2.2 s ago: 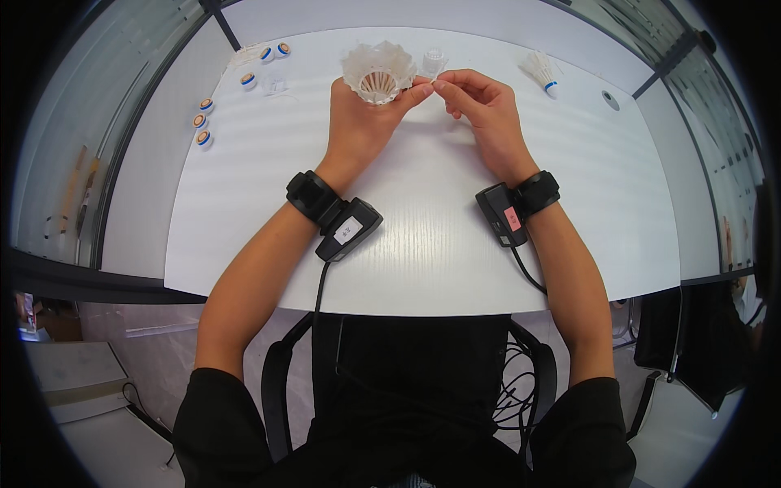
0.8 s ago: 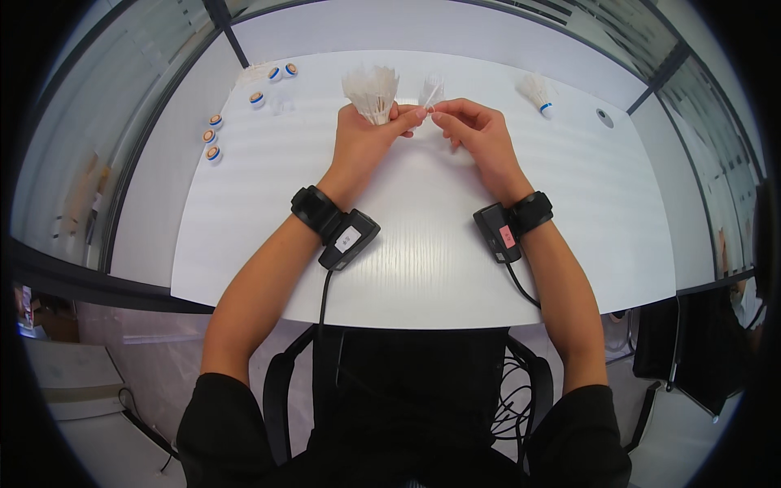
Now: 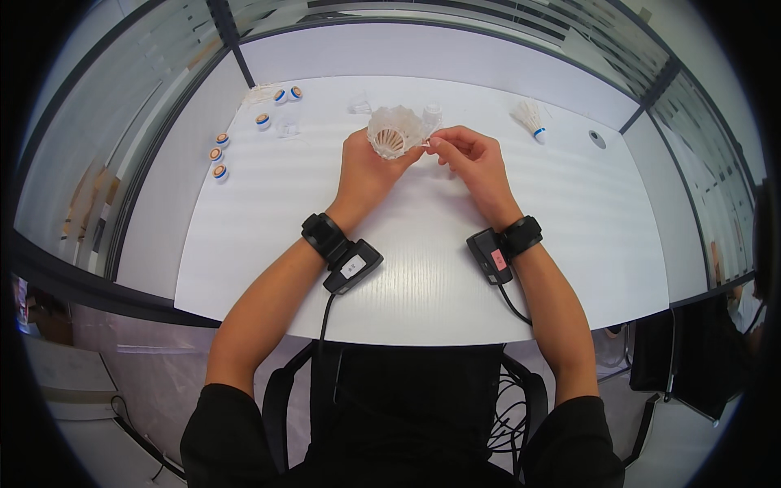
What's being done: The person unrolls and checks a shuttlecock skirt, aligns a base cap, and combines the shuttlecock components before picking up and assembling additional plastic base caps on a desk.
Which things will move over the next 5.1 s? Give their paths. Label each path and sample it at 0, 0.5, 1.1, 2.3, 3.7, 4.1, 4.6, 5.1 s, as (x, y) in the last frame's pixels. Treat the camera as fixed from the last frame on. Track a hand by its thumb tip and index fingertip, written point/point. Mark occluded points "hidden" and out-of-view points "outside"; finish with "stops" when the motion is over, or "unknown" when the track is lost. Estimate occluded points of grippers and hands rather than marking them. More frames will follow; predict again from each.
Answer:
white feather shuttlecock: (393, 132) (411, 145) (395, 131) (386, 124) (373, 119) (381, 123) stops
thin white strip: (427, 142) (430, 142) (433, 142) (445, 136) (422, 142) (426, 142) stops
left hand: (422, 149)/(414, 138) (409, 156)/(414, 138) (425, 146)/(416, 142) (410, 137)/(404, 138) (413, 135)/(399, 144) (422, 140)/(415, 147) (426, 143)/(415, 151) (418, 138)/(415, 140)
right hand: (432, 144)/(429, 145) (431, 147)/(433, 153) (437, 143)/(436, 150) (445, 136)/(439, 142) (425, 153)/(423, 148) (430, 146)/(426, 150) (441, 137)/(432, 142) (445, 134)/(437, 139)

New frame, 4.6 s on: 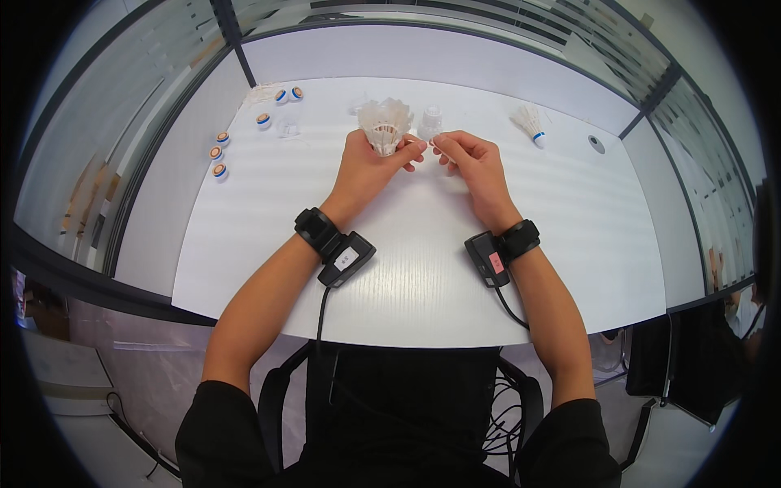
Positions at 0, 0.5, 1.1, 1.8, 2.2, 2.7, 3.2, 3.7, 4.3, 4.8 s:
white feather shuttlecock: (384, 126) (379, 124) (358, 117) (388, 128) (391, 130) (250, 92) (350, 114) (415, 137) (415, 140) (422, 131)
thin white strip: (430, 143) (429, 143) (424, 131) (421, 144) (425, 150) (272, 86) hidden hidden hidden hidden
left hand: (424, 145)/(413, 153) (416, 140)/(414, 142) (394, 128)/(392, 131) (421, 151)/(416, 148) (425, 156)/(419, 153) (275, 90)/(277, 95) (384, 120)/(379, 131) (422, 160)/(418, 138) (420, 169)/(414, 129) (420, 152)/(406, 119)
right hand: (439, 140)/(430, 145) (443, 136)/(435, 142) (457, 131)/(449, 137) (436, 142)/(430, 144) (434, 144)/(429, 147) (439, 137)/(428, 152) (438, 140)/(428, 154) (432, 154)/(432, 136) (416, 173)/(422, 141) (430, 147)/(432, 130)

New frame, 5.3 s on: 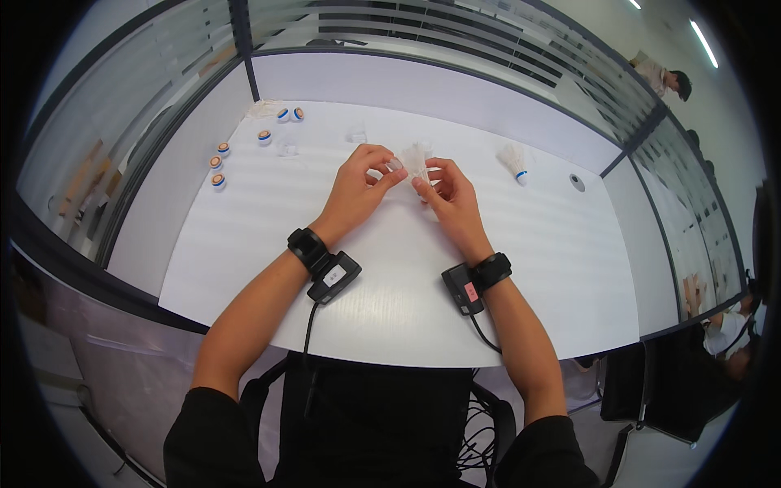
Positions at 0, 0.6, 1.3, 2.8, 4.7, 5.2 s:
left hand: (402, 173)/(398, 159) (404, 179)/(403, 163) (407, 187)/(404, 176) (402, 167)/(397, 162) (408, 161)/(389, 137) (391, 153)/(395, 146)
right hand: (414, 184)/(424, 167) (410, 192)/(428, 176) (407, 195)/(425, 179) (404, 199)/(425, 185) (411, 193)/(424, 185) (422, 178)/(422, 174)

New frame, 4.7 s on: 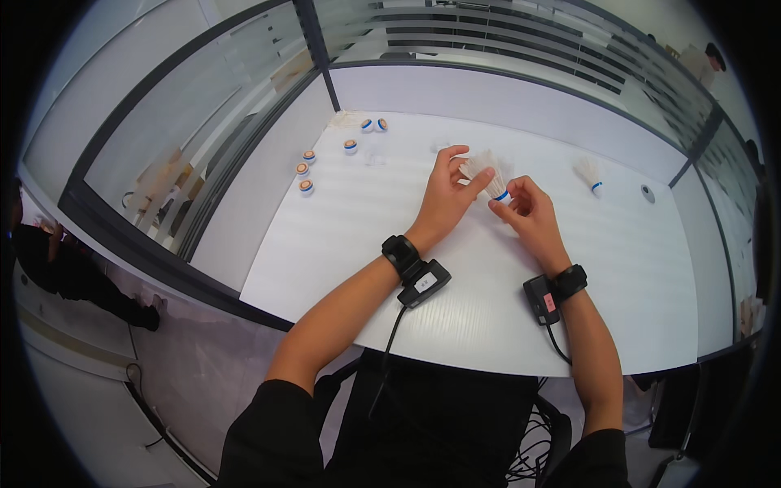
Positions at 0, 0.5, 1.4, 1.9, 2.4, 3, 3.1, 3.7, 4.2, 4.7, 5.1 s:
white feather shuttlecock: (487, 176) (496, 167) (514, 162) (547, 166) (589, 177) (561, 172) (549, 168) (600, 193) (636, 214) stops
white feather shuttlecock: (589, 176) (589, 176) (589, 176) (589, 176) (581, 176) (573, 176) (561, 177) (635, 194) (627, 196) stops
stack of clear plastic frames: (504, 173) (504, 173) (504, 173) (504, 173) (504, 173) (504, 173) (504, 173) (504, 173) (504, 173) (497, 171) (480, 178)
clear plastic frame: (375, 156) (375, 156) (375, 156) (375, 156) (375, 156) hidden hidden hidden (381, 162) (376, 153) (437, 174)
blue-banded cork base: (350, 146) (350, 146) (350, 146) (350, 146) (350, 146) (358, 149) (357, 152) (368, 156) hidden hidden hidden
left hand: (491, 173)/(470, 150) (474, 165)/(476, 158) (392, 146)/(386, 138) (339, 155)/(305, 152) (342, 155)/(320, 150) (365, 141)/(349, 149) (367, 142)/(350, 150) (386, 145)/(367, 150) (399, 160)/(373, 153) (402, 136)/(382, 146) (460, 165)/(439, 162)
right hand: (493, 205)/(505, 197) (503, 189)/(503, 186) (506, 187)/(511, 185) (526, 180)/(532, 177) (580, 192)/(593, 192) (551, 188)/(556, 169) (543, 191)/(547, 172) (621, 195)/(652, 191) (524, 176)/(539, 153) (485, 169)/(498, 148) (470, 177)/(473, 151)

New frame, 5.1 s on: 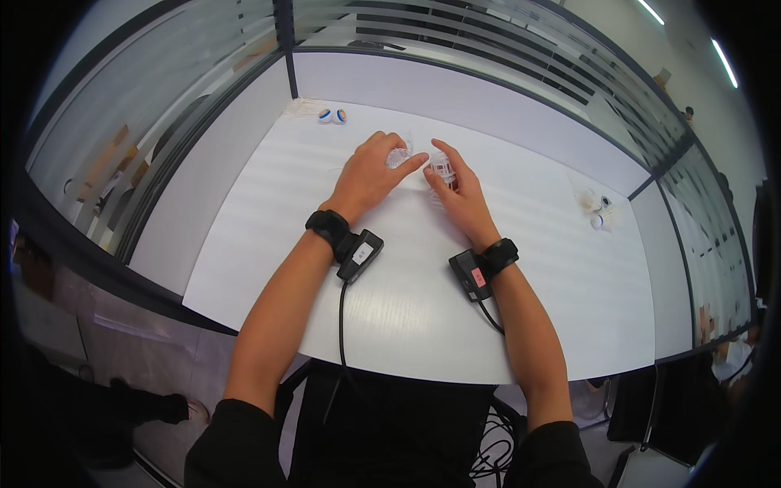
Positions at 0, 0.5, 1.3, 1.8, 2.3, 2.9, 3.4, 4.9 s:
stack of clear plastic frames: (442, 170) (446, 172) (465, 165) (444, 170) (421, 181) (406, 210) stops
clear plastic frame: (398, 156) (404, 186) (404, 186) hidden hidden hidden hidden hidden
clear plastic frame: hidden hidden hidden hidden hidden (431, 155) (446, 167) (443, 162)
blue-banded cork base: hidden hidden (386, 146) (418, 161) (394, 174) (375, 164) (382, 164) (411, 170)
left hand: (420, 156)/(397, 154) (382, 130)/(383, 147) (392, 159)/(381, 143) (430, 168)/(432, 147) (433, 165)/(434, 153) (418, 147)/(418, 149) (414, 150)/(417, 146) (426, 155)/(431, 150)
right hand: (429, 170)/(434, 145) (435, 164)/(437, 151) (444, 160)/(452, 150) (437, 168)/(437, 154) (425, 176)/(430, 157) (429, 169)/(437, 145) (434, 172)/(442, 162) (431, 168)/(435, 158)

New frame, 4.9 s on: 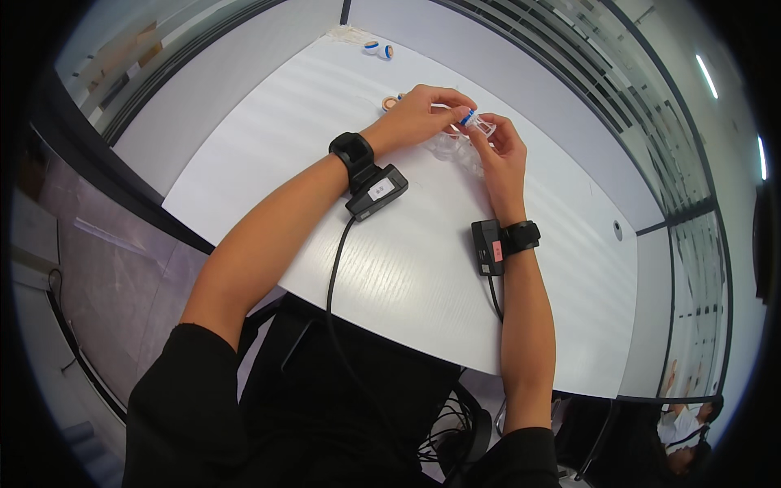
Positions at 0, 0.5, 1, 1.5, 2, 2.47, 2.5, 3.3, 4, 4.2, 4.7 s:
clear plastic frame: (483, 126) (482, 126) (482, 130) (483, 137) (483, 138) (488, 129) (489, 129) (482, 137) (505, 139) (505, 145) (483, 143)
blue-banded cork base: (466, 117) (462, 115) (464, 119) (465, 133) (468, 131) (471, 119) (471, 120) (471, 123) (490, 132) (491, 141) (472, 151)
left hand: (470, 113)/(475, 109) (465, 124)/(472, 115) (466, 123)/(468, 120) (469, 124)/(467, 134) (470, 127)/(467, 134) (474, 134)/(477, 111) (474, 135)/(478, 112) (472, 141)/(481, 116) (425, 88)/(415, 77) (441, 93)/(433, 88) (446, 126)/(445, 111)
right hand: (470, 127)/(477, 119) (470, 130)/(474, 119) (469, 133)/(470, 129) (473, 132)/(470, 139) (475, 131)/(473, 138) (475, 129)/(473, 121) (475, 130)/(473, 121) (479, 129)/(467, 124) (504, 137)/(485, 120) (506, 138)/(485, 132) (447, 142)/(459, 132)

